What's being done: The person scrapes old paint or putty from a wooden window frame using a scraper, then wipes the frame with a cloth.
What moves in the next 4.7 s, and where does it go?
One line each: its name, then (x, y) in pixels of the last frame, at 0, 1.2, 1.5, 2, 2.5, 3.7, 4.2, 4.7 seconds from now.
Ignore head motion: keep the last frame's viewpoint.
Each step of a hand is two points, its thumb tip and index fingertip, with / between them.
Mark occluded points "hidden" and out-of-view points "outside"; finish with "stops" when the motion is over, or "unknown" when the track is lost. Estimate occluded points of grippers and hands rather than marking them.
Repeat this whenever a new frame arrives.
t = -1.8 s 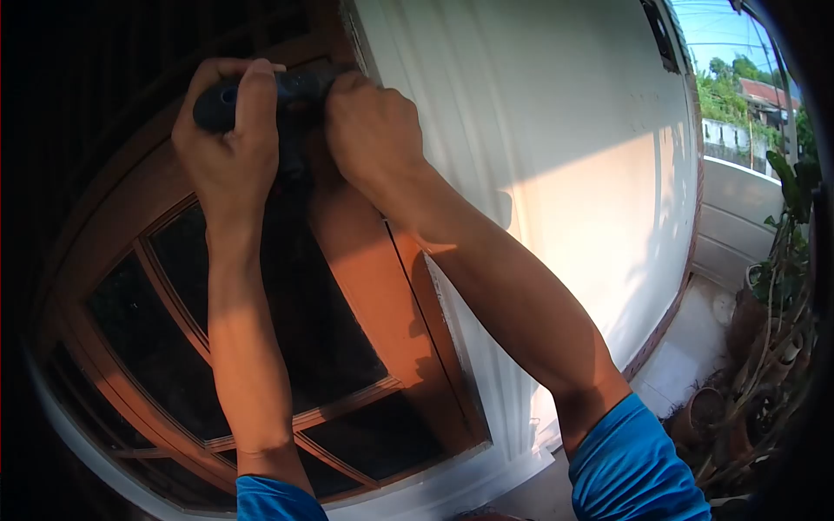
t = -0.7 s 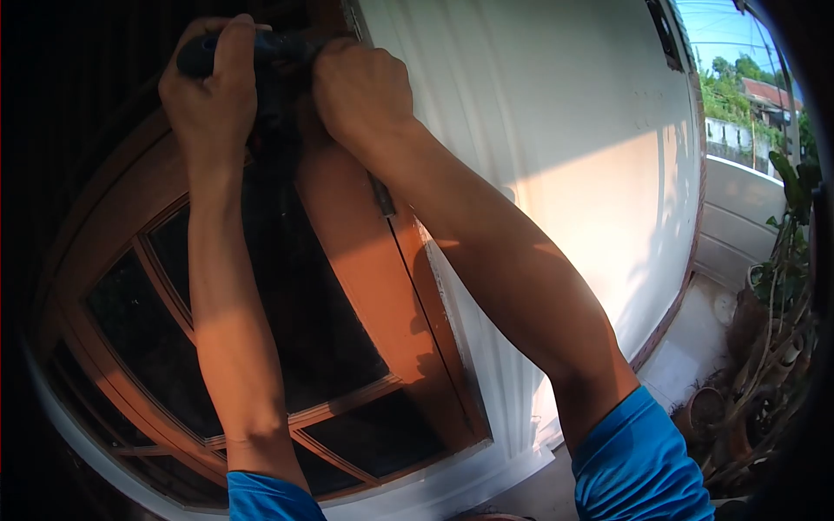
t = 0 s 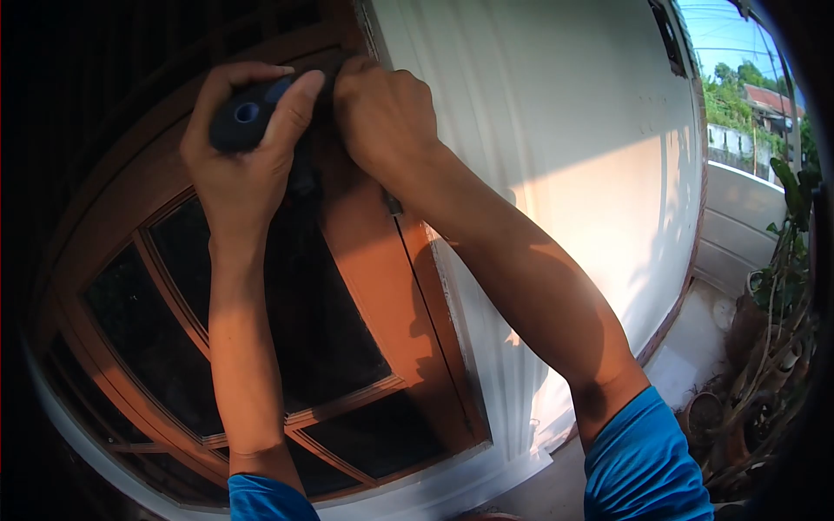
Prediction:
scraper with black and blue handle: (276, 96) (263, 2) (312, 150) (498, 440) (577, 474) (565, 507) (567, 509) (565, 497)
dark gray cloth: hidden hidden hidden hidden (508, 486) (478, 491) (445, 429) (447, 317)
left hand: (293, 70)/(275, 65) outside (319, 148)/(297, 139) (513, 467)/(512, 458) (511, 491)/(521, 471) (466, 480)/(470, 473) (436, 433)/(427, 420) (440, 329)/(453, 290)
right hand: (350, 91)/(358, 89) (318, 30)/(326, 36) (380, 154)/(390, 123) (488, 430)/(496, 400) (567, 464)/(574, 468) (553, 494)/(559, 499) (557, 496)/(562, 501) (556, 484)/(560, 489)

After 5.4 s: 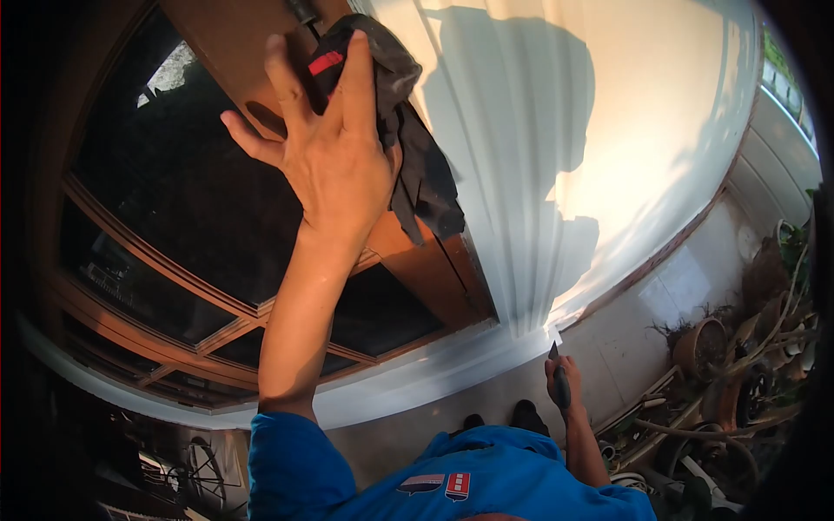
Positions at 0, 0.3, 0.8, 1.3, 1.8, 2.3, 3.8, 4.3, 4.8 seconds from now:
scraper with black and blue handle: (559, 378) (559, 379) (579, 380) (572, 371) (565, 375) (566, 370) (575, 376) (578, 378) (570, 380)
dark gray cloth: (401, 124) (417, 167) (412, 156) (386, 77) (372, 42) outside outside outside outside
left hand: (368, 122)/(362, 45) (413, 194)/(384, 122) (409, 185)/(390, 112) (372, 90)/(344, 8) outside unknown
right hand: (549, 362)/(554, 369) (549, 363)/(554, 370) (570, 365)/(574, 373) (561, 358)/(566, 365) (555, 364)/(560, 370) (557, 360)/(561, 366) (566, 366)/(571, 378) (569, 367)/(573, 378) (560, 368)/(564, 378)

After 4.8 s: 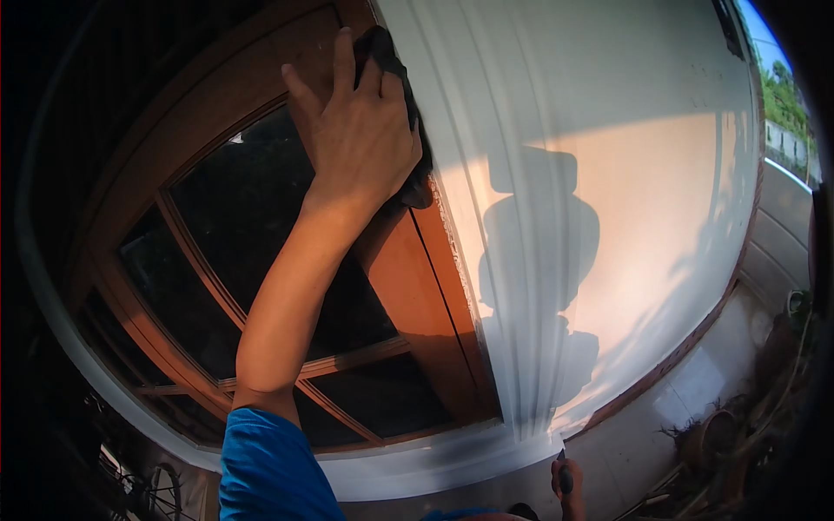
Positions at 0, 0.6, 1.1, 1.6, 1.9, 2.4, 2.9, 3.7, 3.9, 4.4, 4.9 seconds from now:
scraper with black and blue handle: (564, 473) (577, 475) (568, 471) (470, 397) (367, 237) (297, 168) (288, 157) (289, 147) (286, 141) (293, 145) (291, 146)
dark gray cloth: (407, 117) (368, 76) (426, 256) (394, 387) (358, 413) (342, 296) (332, 273) (319, 265) (324, 262) (321, 265) (316, 265)
left hand: (389, 115)/(383, 84) outside (415, 211)/(405, 200) (393, 365)/(405, 341) (407, 369)/(305, 261) (292, 208)/(263, 167) (277, 194)/(249, 151) (277, 175)/(252, 137) (277, 164)/(253, 130) (282, 172)/(255, 135) (280, 172)/(255, 134)
right hand: (555, 462)/(559, 472) (574, 458)/(582, 456) (561, 453)/(572, 441) (463, 332)/(446, 284) (372, 190)/(377, 137) (361, 152)/(375, 108) (366, 146)/(379, 121) (368, 139)/(385, 124) stops

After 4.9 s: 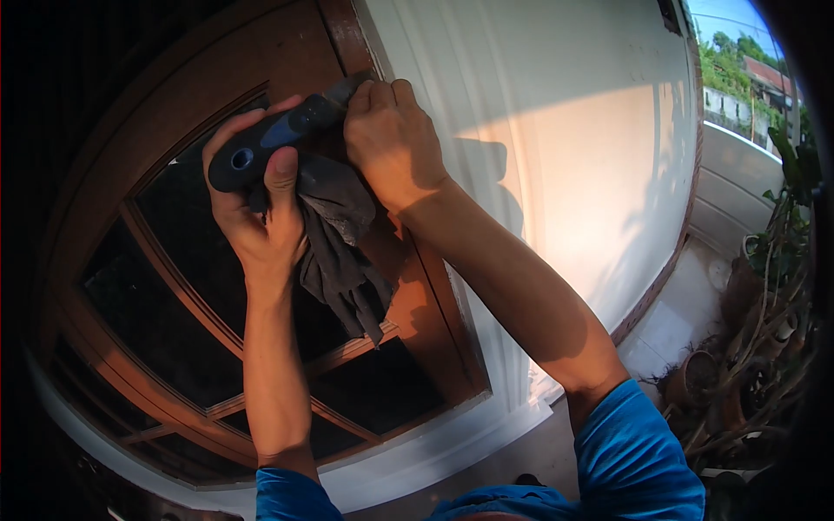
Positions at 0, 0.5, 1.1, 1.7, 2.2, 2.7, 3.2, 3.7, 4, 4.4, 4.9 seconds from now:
scraper with black and blue handle: (288, 129) (294, 135) (292, 133) (284, 104) (278, 98) (288, 95) (284, 102) (285, 89) (283, 78) (273, 67) (263, 49)
dark gray cloth: (338, 238) (344, 241) (342, 240) (331, 215) (325, 214) (325, 218) (319, 219) (312, 206) (311, 202) (305, 182) (290, 163)
left hand: (300, 144)/(264, 110) (306, 146)/(267, 116) (307, 144)/(270, 112) (290, 110)/(256, 83) (289, 103)/(256, 77) (297, 105)/(262, 75) (290, 110)/(256, 81) (288, 98)/(254, 70) (287, 86)/(251, 61) (277, 72)/(244, 50) (267, 51)/(235, 31)
right hand: (352, 122)/(369, 115) (352, 121)/(368, 110) (351, 121)/(370, 109) (347, 102)/(362, 89) (350, 97)/(361, 85) (355, 97)/(365, 84) (358, 104)/(364, 88) (357, 94)/(364, 80) (355, 90)/(361, 76) (346, 77)/(355, 64) (332, 53)/(345, 38)

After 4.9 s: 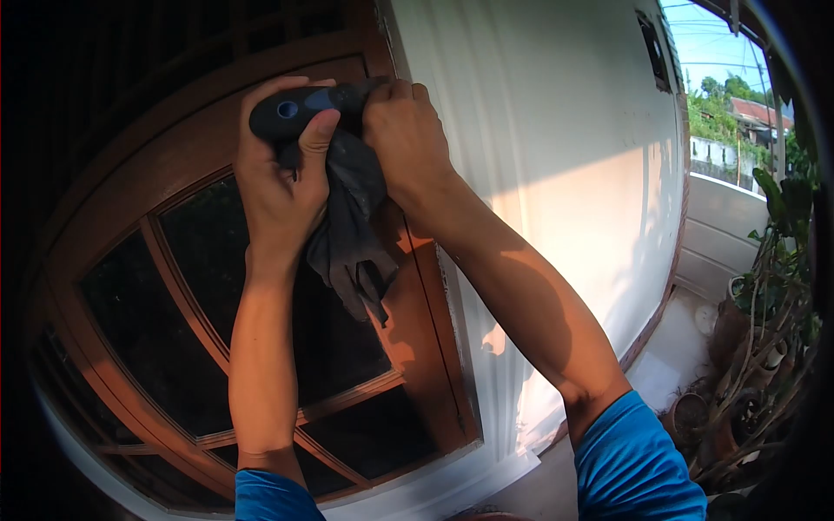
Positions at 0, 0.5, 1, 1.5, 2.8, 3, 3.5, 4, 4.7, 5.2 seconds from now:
scraper with black and blue handle: (319, 100) (299, 51) (297, 15) (287, 14) outside (306, 12) (303, 36) (293, 4) (297, 25) hidden
dark gray cloth: (349, 219) (327, 179) (325, 141) (319, 128) (316, 105) (323, 123) (333, 148) (326, 115) (340, 139) (342, 170)
left hand: (341, 111)/(309, 80) (316, 53)/(287, 32) (316, 10)/outside (305, 7)/outside outside (318, 5)/outside (315, 32)/(287, 13) outside (318, 16)/(296, 2) (310, 13)/(290, 9)
right hand: (373, 114)/(385, 101) (357, 74)/(368, 63) (354, 44)/(363, 34) (360, 48)/(369, 39) (365, 31)/(366, 23) (369, 52)/(371, 42) (365, 65)/(372, 53) (360, 38)/(366, 32) (253, 359)/(256, 349) (302, 384)/(300, 369)

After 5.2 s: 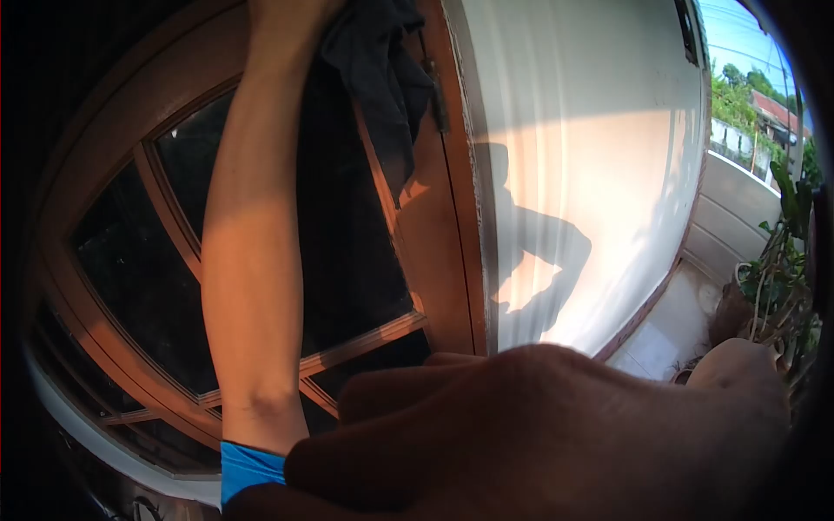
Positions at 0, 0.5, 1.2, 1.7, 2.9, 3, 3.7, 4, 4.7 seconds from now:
dark gray cloth: (380, 72) (389, 93) (381, 95) (388, 93) (367, 55) (359, 55) outside outside (357, 48)
right hand: (332, 324)/(324, 306) (552, 445)/(462, 422) (498, 282)/(493, 262) (505, 279)/(480, 243) (413, 29)/outside (401, 29)/outside outside outside (392, 29)/outside

